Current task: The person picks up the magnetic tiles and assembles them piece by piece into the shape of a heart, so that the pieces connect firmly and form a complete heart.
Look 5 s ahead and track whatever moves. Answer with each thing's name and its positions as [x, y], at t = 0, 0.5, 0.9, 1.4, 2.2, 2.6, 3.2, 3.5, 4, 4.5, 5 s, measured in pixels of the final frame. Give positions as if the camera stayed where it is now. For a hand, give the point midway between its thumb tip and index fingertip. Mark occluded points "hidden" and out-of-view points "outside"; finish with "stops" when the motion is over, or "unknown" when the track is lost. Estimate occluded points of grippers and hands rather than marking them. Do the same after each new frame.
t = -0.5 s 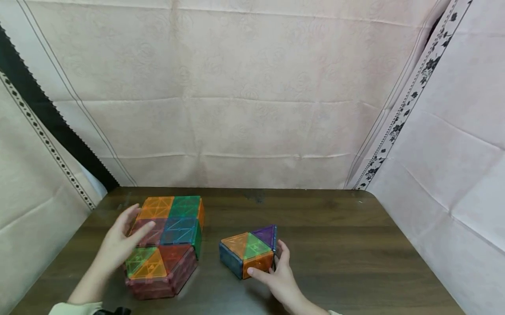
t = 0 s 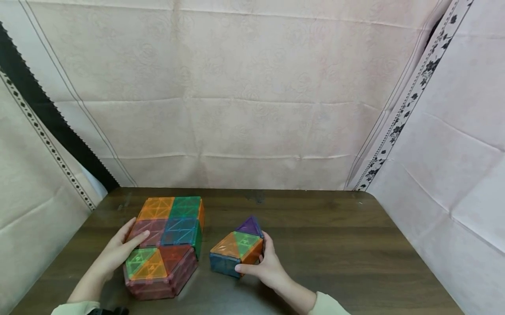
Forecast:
small trapezoid magnetic tile block: [238, 249] [226, 238] [219, 232] [214, 228] [218, 225] [243, 222] [250, 214] [250, 214] [252, 213] stops
large multicolored magnetic tile block: [163, 245] [164, 245] [164, 246] [163, 246] [171, 246] [201, 248] [222, 249] [222, 247] stops
left hand: [138, 223] [139, 224] [139, 224] [139, 225] [147, 225] [174, 229] [191, 243] [191, 245] [184, 219] [193, 218] [192, 221]
right hand: [249, 245] [237, 232] [229, 225] [225, 221] [227, 215] [249, 213] [254, 205] [254, 205] [264, 224] [250, 251] [255, 244]

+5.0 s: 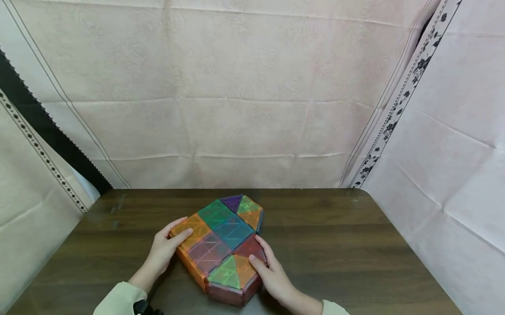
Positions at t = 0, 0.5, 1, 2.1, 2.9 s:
small trapezoid magnetic tile block: [246, 209] [233, 203] [229, 206] [229, 207] [212, 222]
large multicolored magnetic tile block: [220, 246] [233, 246] [243, 246] [241, 247] [248, 246]
left hand: [188, 223] [193, 241] [203, 252] [209, 211] [199, 232]
right hand: [251, 244] [262, 222] [265, 216] [281, 248] [279, 219]

